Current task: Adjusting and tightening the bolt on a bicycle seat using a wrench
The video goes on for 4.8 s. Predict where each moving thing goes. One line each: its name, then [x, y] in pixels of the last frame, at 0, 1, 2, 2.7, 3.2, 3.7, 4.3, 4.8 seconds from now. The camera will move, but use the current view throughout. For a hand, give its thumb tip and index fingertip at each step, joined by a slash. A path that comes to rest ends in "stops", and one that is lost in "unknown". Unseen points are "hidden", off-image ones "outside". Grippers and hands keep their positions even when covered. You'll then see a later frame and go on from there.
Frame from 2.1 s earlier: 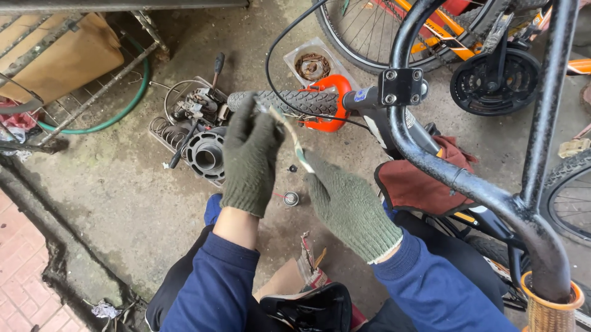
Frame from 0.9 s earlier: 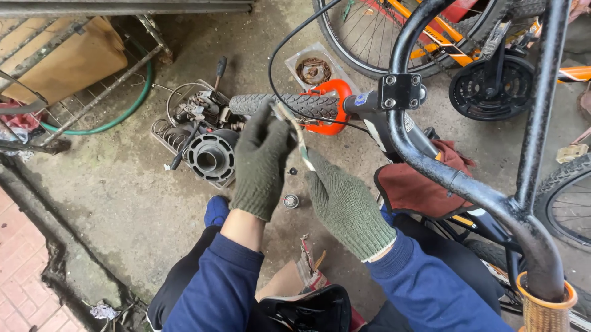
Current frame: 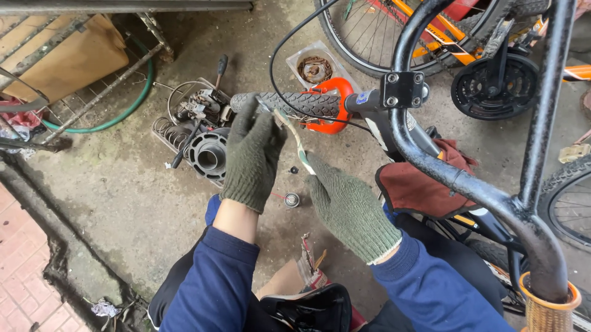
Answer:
white and green toothbrush: [299, 146] [302, 143] [308, 138] [311, 134] [308, 140] [306, 141] [304, 140] [308, 138]
metal seat bolt: [267, 109] [275, 114] [287, 116] [294, 117] [286, 114] [284, 114] [284, 121] [295, 133]
left hand: [269, 115]/[253, 95] [278, 120]/[259, 99] [286, 123]/[272, 103] [292, 123]/[278, 102] [288, 123]/[277, 103] [289, 121]/[280, 103] [282, 123]/[278, 107] [289, 127]/[282, 110]
right hand: [300, 173]/[316, 176] [316, 182]/[313, 157] [315, 174]/[322, 170] [312, 168]/[318, 150] [306, 172]/[322, 173] [307, 170]/[320, 168] [317, 172]/[322, 159] [314, 169]/[326, 168]

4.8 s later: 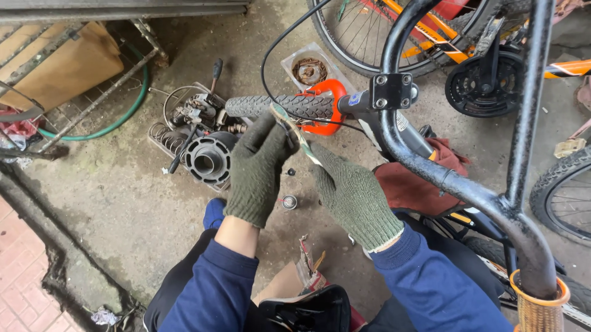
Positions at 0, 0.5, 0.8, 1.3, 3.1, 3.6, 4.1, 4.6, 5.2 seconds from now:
white and green toothbrush: [301, 138] [300, 139] [297, 147] [301, 142] [311, 131] [308, 130] [322, 117] [313, 125] [311, 142]
metal seat bolt: [287, 134] [289, 136] [266, 114] hidden [282, 123] [286, 123] [284, 117] [279, 117] [289, 112]
left hand: [281, 128]/[274, 111] [283, 128]/[273, 110] [271, 119]/[260, 102] [284, 127]/[273, 109] [280, 132]/[278, 117] [282, 130]/[281, 115] [283, 127]/[278, 110] [279, 127]/[272, 111] [289, 128]/[287, 113]
right hand: [308, 169]/[320, 167] [309, 170]/[316, 161] [299, 171]/[317, 175] [301, 169]/[313, 168] [341, 154]/[343, 155] [332, 164]/[323, 139] [328, 156]/[332, 132] [320, 157]/[321, 142] [330, 189]/[316, 165]

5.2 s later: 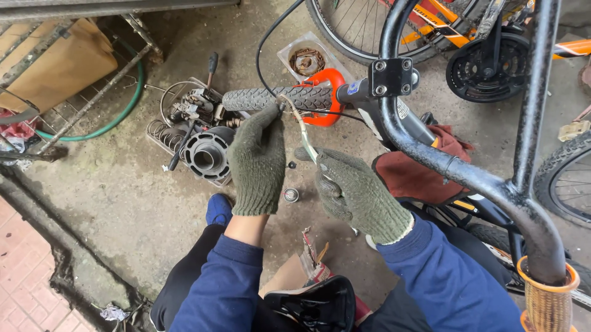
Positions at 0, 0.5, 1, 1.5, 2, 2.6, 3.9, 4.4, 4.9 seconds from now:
metal seat bolt: [281, 106] [279, 104] [283, 107] [284, 107] [282, 109] hidden hidden [281, 110] [267, 116]
left hand: [281, 122]/[278, 107] [275, 116]/[278, 105] [276, 119]/[280, 107] [275, 120]/[280, 108] [275, 122]/[278, 109] [266, 121]/[266, 109] [273, 120]/[272, 107] [277, 123]/[276, 111] [262, 115]/[253, 92]
right hand: [326, 183]/[311, 158] [334, 159]/[308, 153] [320, 152]/[336, 176] [320, 153]/[329, 167] [318, 161]/[324, 175] [325, 170]/[316, 170] [329, 163]/[306, 155] [324, 166]/[308, 169] [321, 167]/[316, 147]

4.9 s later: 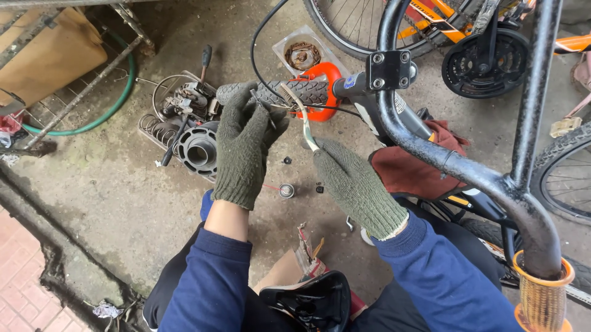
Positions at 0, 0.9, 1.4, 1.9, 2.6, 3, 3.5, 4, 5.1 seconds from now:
white and green toothbrush: [306, 122] [280, 150] [290, 142] [306, 122] [305, 124] [309, 119] [295, 130] [289, 130] [287, 135]
metal seat bolt: [264, 109] [244, 103] [239, 102] [257, 103] [254, 103] [255, 105] [242, 104] [245, 109] [237, 105]
left hand: [259, 107]/[250, 84] [236, 103]/[218, 92] [232, 98]/[215, 103] [251, 103]/[232, 108] [247, 106]/[227, 115] [244, 107]/[228, 114] [235, 103]/[217, 112] [248, 105]/[235, 112] [229, 104]/[215, 111]
right hand: [319, 162]/[314, 142] [310, 191]/[301, 173] [302, 174]/[311, 170] [312, 156]/[313, 150] [319, 156]/[318, 145] [311, 148]/[320, 139] [299, 160]/[314, 157] [304, 165]/[313, 159] [311, 180]/[310, 153]

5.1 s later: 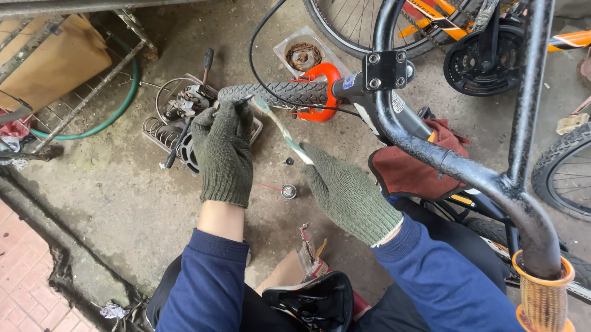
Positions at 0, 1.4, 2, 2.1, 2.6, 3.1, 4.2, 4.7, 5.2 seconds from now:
white and green toothbrush: [285, 135] [302, 118] [301, 146] [307, 156] [311, 171] [311, 203] [312, 219] stops
metal seat bolt: [235, 105] [239, 107] [251, 111] [249, 111] [264, 123] [290, 138] [326, 169] [332, 165] [325, 160]
left hand: [227, 105]/[213, 112] [232, 107]/[217, 106] [246, 109]/[230, 107] [245, 108]/[229, 105] [257, 112]/[245, 102] [285, 128]/[281, 112] [314, 173]/[303, 163] [330, 231]/[321, 211] [337, 279]/[331, 266]
right hand: [310, 180]/[310, 153] [310, 158]/[320, 143] [316, 179]/[318, 166] [320, 176]/[333, 176] [319, 182]/[325, 176] [308, 211]/[316, 205] [330, 177]/[327, 167] [386, 146]/[389, 141] [341, 160]/[359, 150]

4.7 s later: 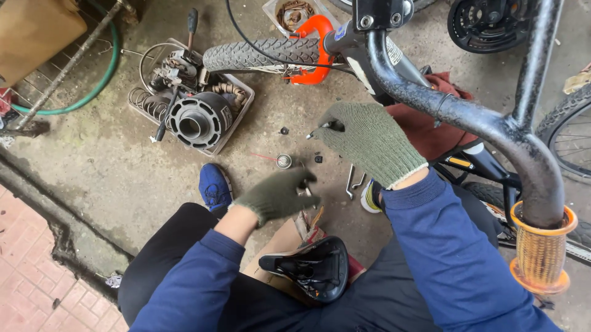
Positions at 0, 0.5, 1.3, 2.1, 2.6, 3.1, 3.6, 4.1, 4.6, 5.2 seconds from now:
metal seat bolt: [320, 129] [315, 126] [321, 105] [302, 101] [284, 99] [282, 109] [279, 110] [297, 120] [303, 140] [303, 130]
black bicycle saddle: [310, 267] [313, 267] [309, 160] [268, 130] [250, 114] [252, 120] [251, 117] [275, 142] [279, 151] [279, 150]
left hand: [322, 198]/[313, 180] [331, 246]/[327, 235] [294, 136]/[285, 129] [233, 99]/[239, 89] [225, 101]/[232, 88] [221, 90]/[238, 79] [220, 85]/[241, 78] [271, 101]/[260, 91] [292, 111]/[284, 110] [274, 117]/[281, 107]
right hand: [376, 105]/[380, 100] [331, 125]/[350, 113] [319, 108]/[324, 98] [310, 74]/[314, 83] [293, 106]/[297, 90] [281, 120]/[288, 102] [293, 116]/[288, 97] [289, 125]/[285, 108] [294, 152]/[294, 133] [299, 135]/[306, 120]

